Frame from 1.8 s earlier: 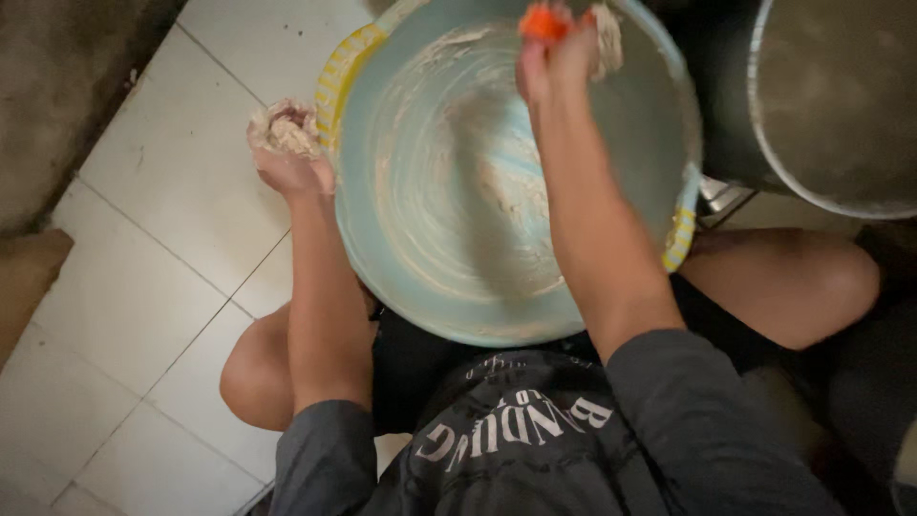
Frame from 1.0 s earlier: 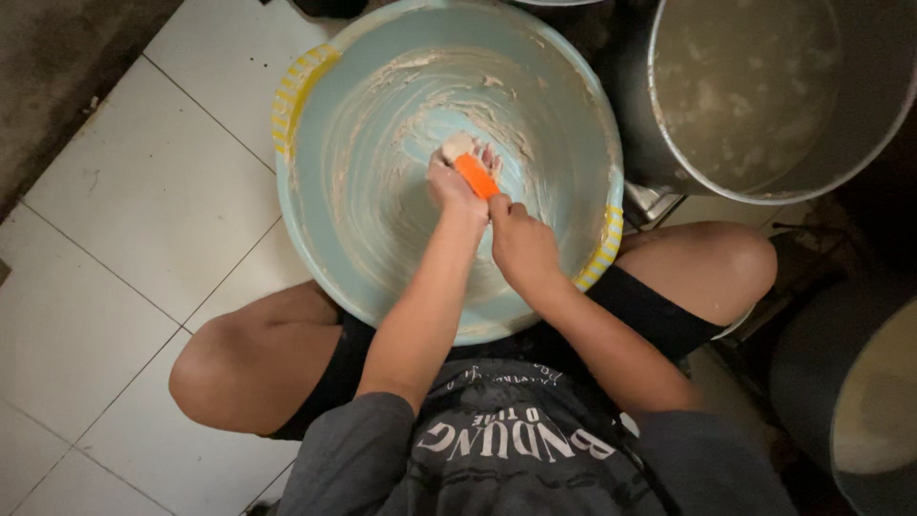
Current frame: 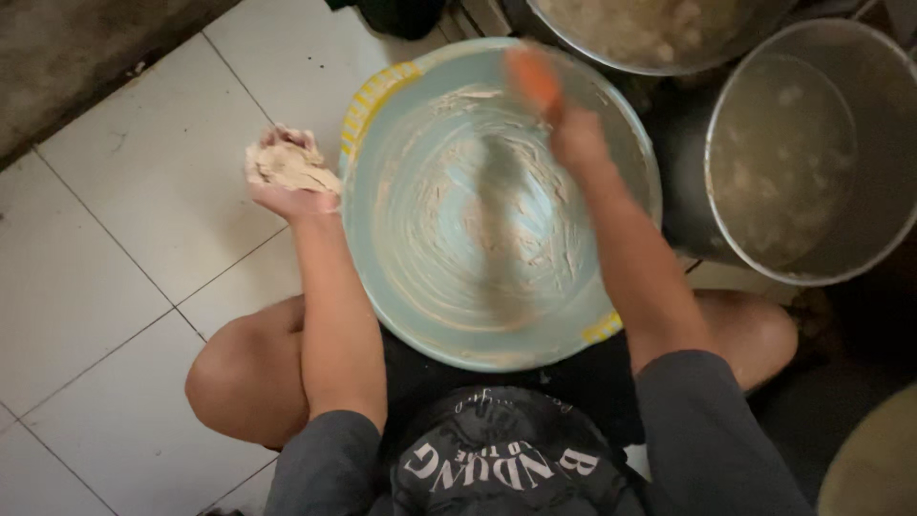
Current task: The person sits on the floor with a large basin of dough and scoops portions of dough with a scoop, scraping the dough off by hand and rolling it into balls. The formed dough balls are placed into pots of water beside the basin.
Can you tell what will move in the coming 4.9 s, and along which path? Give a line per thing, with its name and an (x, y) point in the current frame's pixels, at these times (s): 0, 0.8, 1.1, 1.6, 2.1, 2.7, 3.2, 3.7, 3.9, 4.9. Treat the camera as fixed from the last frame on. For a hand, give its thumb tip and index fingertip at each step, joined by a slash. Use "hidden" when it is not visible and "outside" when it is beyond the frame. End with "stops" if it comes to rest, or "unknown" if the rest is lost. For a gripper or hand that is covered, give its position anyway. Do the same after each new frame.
orange plastic spatula: (542, 89) (612, 246) (590, 167) (622, 115) (598, 161) (485, 334) (411, 157) (550, 129) (545, 155) (599, 166)
lump of beige dough: (291, 165) (298, 171) (303, 169) (302, 169) (301, 173) (311, 203) (296, 181) (296, 171) (312, 165) (392, 176)
left hand: (247, 140)/(266, 130) (261, 148)/(281, 142) (263, 147)/(284, 141) (266, 143)/(285, 141) (263, 147)/(283, 141) (274, 180)/(294, 201) (252, 160)/(277, 142) (255, 145)/(284, 138) (283, 144)/(302, 138) (361, 152)/(386, 132)
right hand: (550, 111)/(553, 98) (632, 264)/(638, 251) (609, 181)/(616, 182) (632, 125)/(633, 124) (609, 174)/(611, 159) (478, 349)/(492, 361) (416, 132)/(394, 135) (565, 105)/(544, 96) (533, 141)/(522, 144) (610, 193)/(616, 190)

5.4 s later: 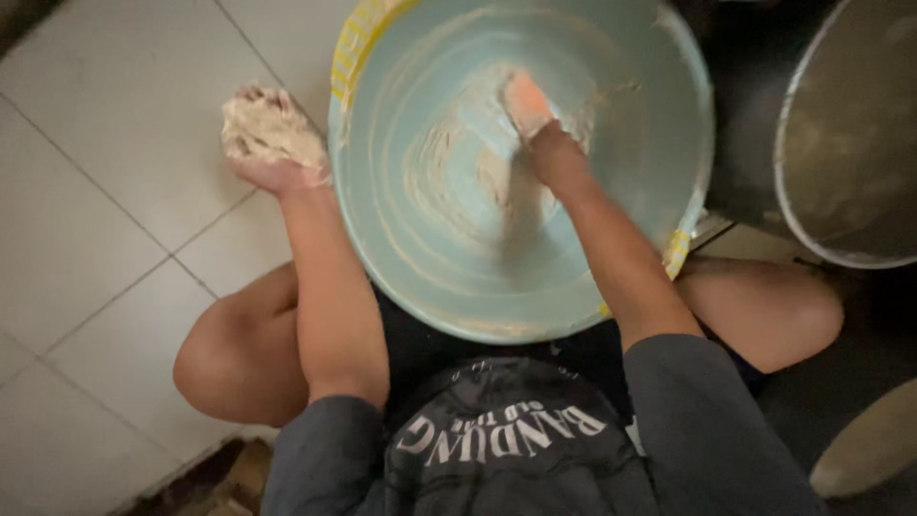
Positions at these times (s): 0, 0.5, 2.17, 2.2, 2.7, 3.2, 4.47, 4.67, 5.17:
orange plastic spatula: (536, 118) (397, 193) (597, 146) (610, 143) (573, 202) (422, 247) (594, 57) (590, 96) (506, 158)
lump of beige dough: (272, 129) (281, 126) (288, 130) (286, 131) (285, 136) (293, 137) (280, 128) (276, 120) (468, 131)
left hand: (221, 111)/(234, 89) (227, 109)/(245, 78) (244, 114)/(262, 99) (246, 113)/(264, 99) (243, 122)/(258, 108) (248, 113)/(268, 117) (235, 110)/(258, 91) (231, 103)/(254, 79) (437, 115)/(462, 97)
right hand: (534, 132)/(550, 128) (385, 225)/(383, 202) (589, 185)/(591, 176) (602, 170)/(608, 165) (582, 213)/(591, 209) (420, 276)/(425, 281) (620, 16)/(610, 12) (609, 62)/(585, 68) (523, 195)/(527, 184)

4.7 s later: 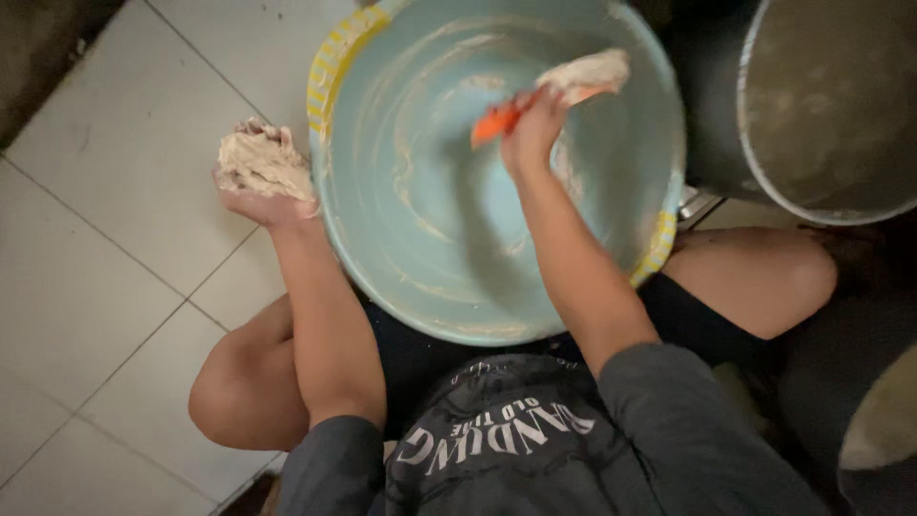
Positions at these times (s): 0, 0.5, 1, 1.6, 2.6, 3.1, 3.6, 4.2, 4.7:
orange plastic spatula: (547, 100) (474, 168) (550, 177) (561, 156) (563, 166) (553, 163) (552, 165) outside outside
lump of beige dough: (264, 163) (439, 148) (378, 141) (403, 152) (452, 140) (431, 152) (439, 161) (442, 157) (434, 167)
left hand: (222, 154)/(239, 130) (408, 137)/(429, 118) (341, 113)/(363, 102) (360, 129)/(393, 103) (416, 99)/(458, 86) (392, 109)/(437, 96) (402, 123)/(444, 109) (408, 121)/(450, 105) (398, 130)/(440, 112)
right hand: (560, 67)/(538, 76) (495, 200)/(498, 189) (585, 208)/(575, 190) (588, 182)/(588, 166) (580, 185)/(587, 177) (570, 183)/(576, 169) (570, 182)/(574, 172) outside outside

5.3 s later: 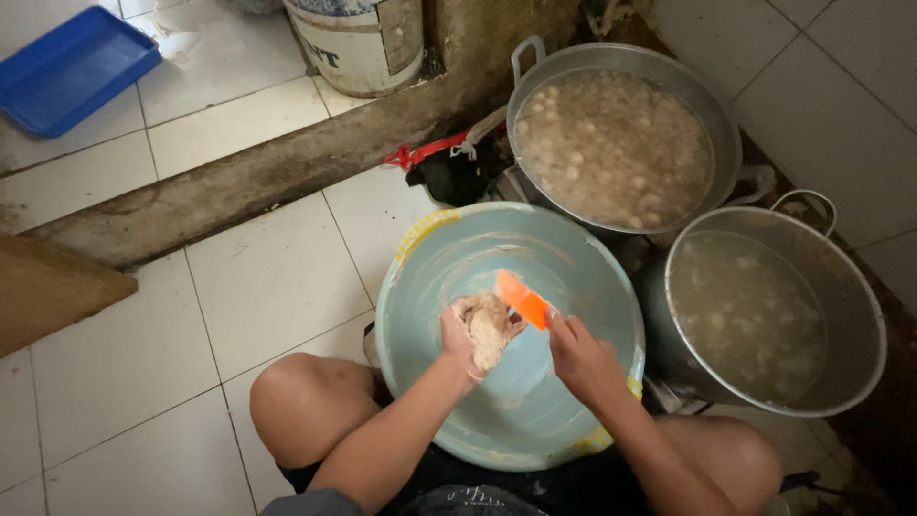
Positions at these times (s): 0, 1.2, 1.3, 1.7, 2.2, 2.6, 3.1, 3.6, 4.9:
orange plastic spatula: (533, 307) (586, 309) (586, 332) (566, 408) (476, 388) (428, 311) (495, 290) (568, 267) (578, 340)
lump of beige dough: (486, 328) (407, 291) (409, 290) (401, 291) (388, 287) (375, 290) (386, 290) (385, 292) (399, 301)
left hand: (474, 296)/(499, 292) (389, 260)/(423, 251) (386, 259)/(423, 253) (378, 259)/(413, 254) (362, 256)/(397, 249) (339, 264)/(378, 260) (348, 266)/(388, 259) (357, 263)/(393, 250) (371, 275)/(407, 267)
right hand: (553, 337)/(549, 313) (588, 308)/(588, 312) (586, 337)/(591, 339) (555, 415)/(563, 408) (464, 407)/(476, 411) (423, 300)/(418, 299) unknown

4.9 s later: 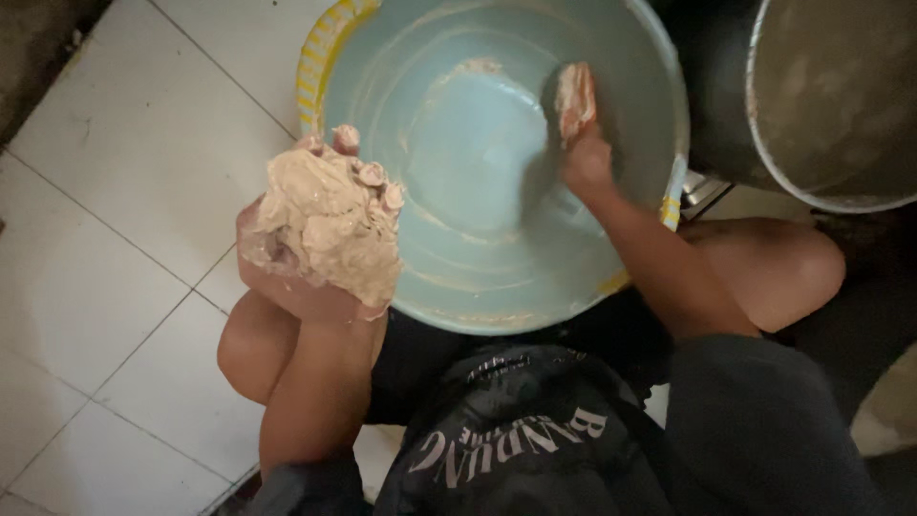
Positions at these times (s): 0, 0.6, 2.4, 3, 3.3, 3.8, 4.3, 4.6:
orange plastic spatula: (577, 115) (488, 160) (588, 19) (522, 69) (496, 101) (528, 92) (557, 79) (518, 28)
lump of beige dough: (330, 224) (325, 219) (289, 230) (411, 159) (433, 153) (440, 150) (435, 133) (443, 130)
left hand: (260, 200)/(315, 158) (247, 200)/(309, 160) (197, 213)/(256, 162) (368, 120)/(409, 88) (397, 103)/(435, 84) (408, 101)/(444, 87) (399, 93)/(436, 72) (405, 88)/(441, 69)
right hand: (565, 131)/(579, 114) (485, 167)/(506, 168) outside (506, 96)/(509, 75) (529, 115)/(518, 102) (570, 104)/(552, 84) (596, 94)/(589, 78) (564, 55)/(555, 25)

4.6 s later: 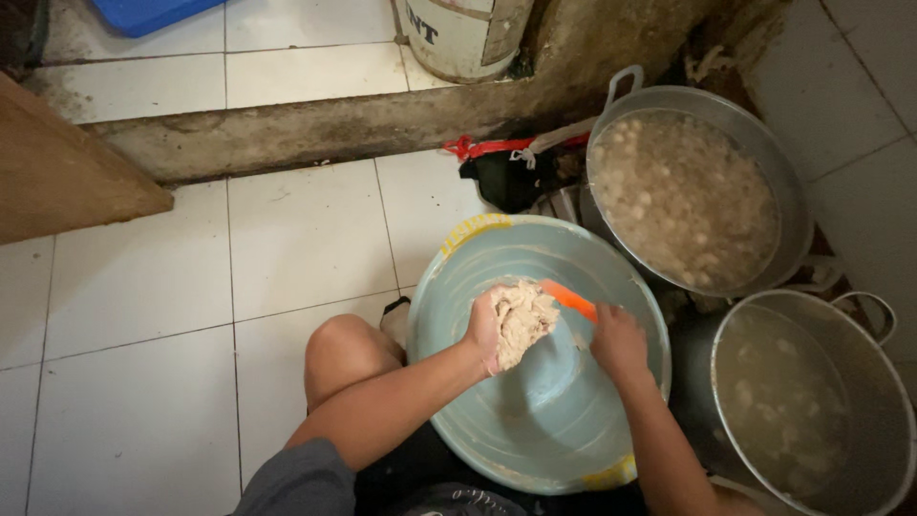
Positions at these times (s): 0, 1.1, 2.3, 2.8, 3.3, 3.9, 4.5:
orange plastic spatula: (576, 302) (546, 342) stops
lump of beige dough: (521, 320) (471, 356) (471, 382) (463, 388) (470, 391) (460, 370) (467, 367)
left hand: (513, 286)/(539, 288) (476, 327)/(501, 332) (481, 356)/(496, 358) (470, 362)/(486, 362) (474, 363)/(492, 367) (469, 346)/(485, 345) (476, 342)/(490, 341)
right hand: (600, 331)/(600, 313) outside outside outside outside outside outside

